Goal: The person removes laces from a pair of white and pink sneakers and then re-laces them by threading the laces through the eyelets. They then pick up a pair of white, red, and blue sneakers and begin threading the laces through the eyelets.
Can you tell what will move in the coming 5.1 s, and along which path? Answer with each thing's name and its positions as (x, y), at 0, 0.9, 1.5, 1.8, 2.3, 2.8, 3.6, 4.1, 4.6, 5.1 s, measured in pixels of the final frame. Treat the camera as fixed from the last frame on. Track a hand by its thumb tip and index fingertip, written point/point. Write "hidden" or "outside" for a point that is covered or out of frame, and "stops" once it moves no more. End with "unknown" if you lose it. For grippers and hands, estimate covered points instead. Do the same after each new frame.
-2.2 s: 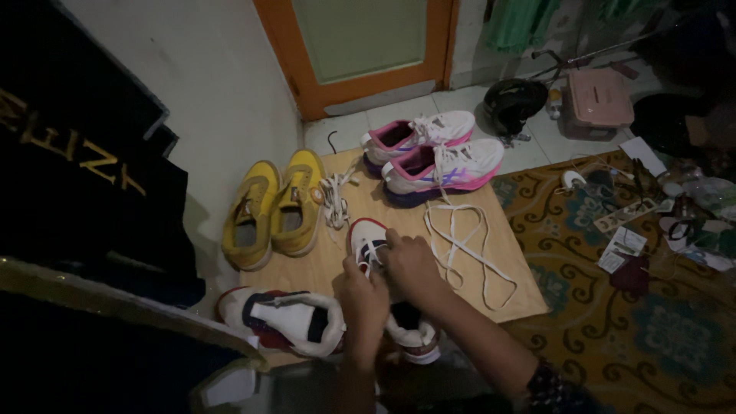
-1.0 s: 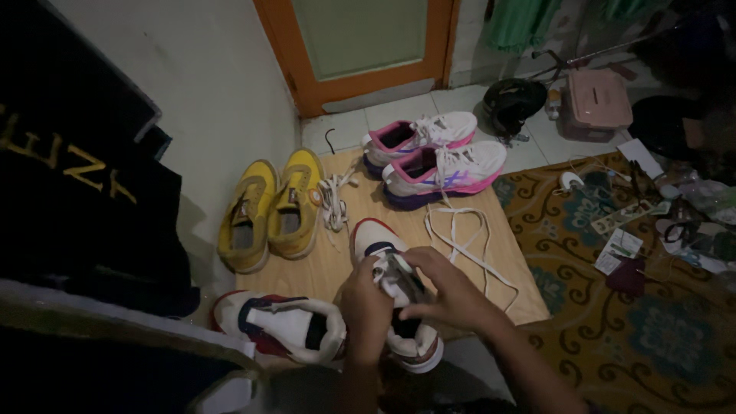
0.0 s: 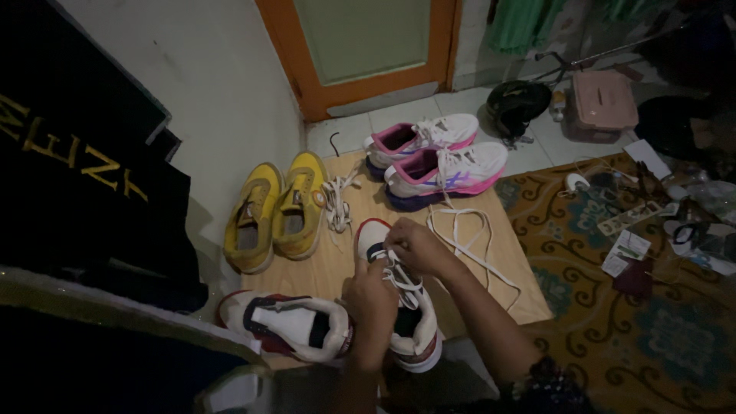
white, red and blue sneaker: (400, 294) (402, 295) (401, 294) (398, 293) (397, 293) (404, 290) (409, 284) stops
white shoelace: (398, 277) (396, 275) (398, 275) (395, 296) (350, 305) (404, 262) (394, 292) (432, 265) (427, 266) (418, 262)
left hand: (383, 278)/(385, 262) (382, 273)/(385, 262) (380, 276)/(383, 263) (389, 306)/(384, 301) (318, 307)/(327, 311) (385, 251)/(374, 239) (391, 255)/(391, 252) (408, 242)/(408, 236) (405, 244)/(408, 244) (408, 238)/(413, 235)
right hand: (392, 249)/(390, 246) (385, 246)/(386, 238) (399, 248)/(395, 239) (413, 270)/(404, 266) (382, 313)/(373, 296) (417, 249)/(409, 259) (391, 308)/(388, 306) (429, 263)/(425, 253) (432, 261)/(424, 249) (418, 275)/(424, 249)

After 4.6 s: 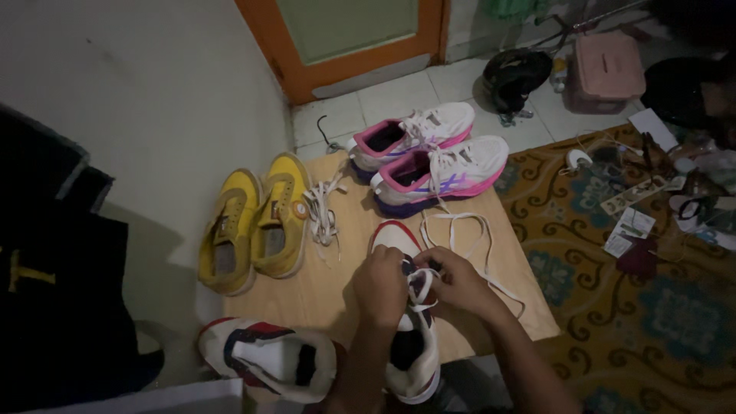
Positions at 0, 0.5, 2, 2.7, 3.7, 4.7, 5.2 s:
white shoelace: (421, 286) (411, 289) (408, 289) (404, 289) (397, 285) (402, 297) (405, 300)
left hand: (396, 265)/(399, 263) (398, 260)/(404, 256) (381, 265)/(386, 262) (389, 275)/(386, 274) (389, 276)/(384, 271) (393, 286)/(384, 279) (387, 290)/(376, 278)
right hand: (426, 281)/(417, 266) (411, 307)/(417, 272) (400, 259)/(398, 258) (393, 264)/(394, 263) (396, 265)/(395, 264) (398, 313)/(400, 273) (396, 311)/(399, 273)

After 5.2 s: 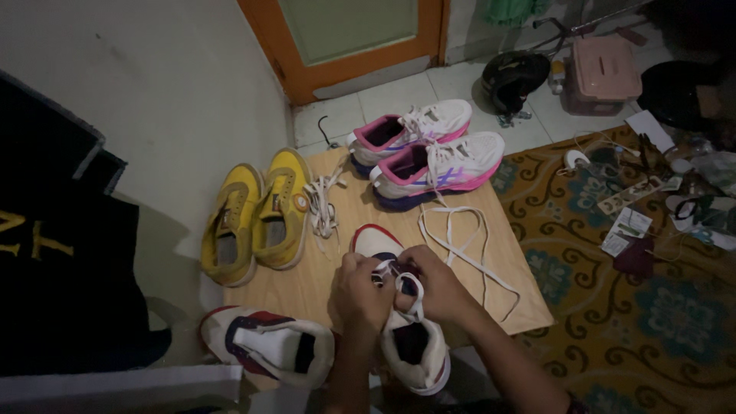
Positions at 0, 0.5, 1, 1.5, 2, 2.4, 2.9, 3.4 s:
white shoelace: (406, 287) (408, 291) (408, 291) (392, 316) (353, 310) (380, 308) (380, 302) (384, 303)
left hand: (388, 279)/(378, 267) (377, 265)/(373, 261) (380, 267)/(377, 266) (383, 332)/(367, 355) (326, 322)/(339, 330) (388, 316)/(378, 317) (387, 308)/(369, 297) (392, 303)/(375, 292)
right hand: (397, 297)/(400, 262) (398, 301)/(403, 263) (394, 300)/(401, 263) (396, 295)/(403, 267) (396, 297)/(384, 266) (394, 300)/(385, 284) (397, 307)/(390, 295) (402, 308)/(391, 296)

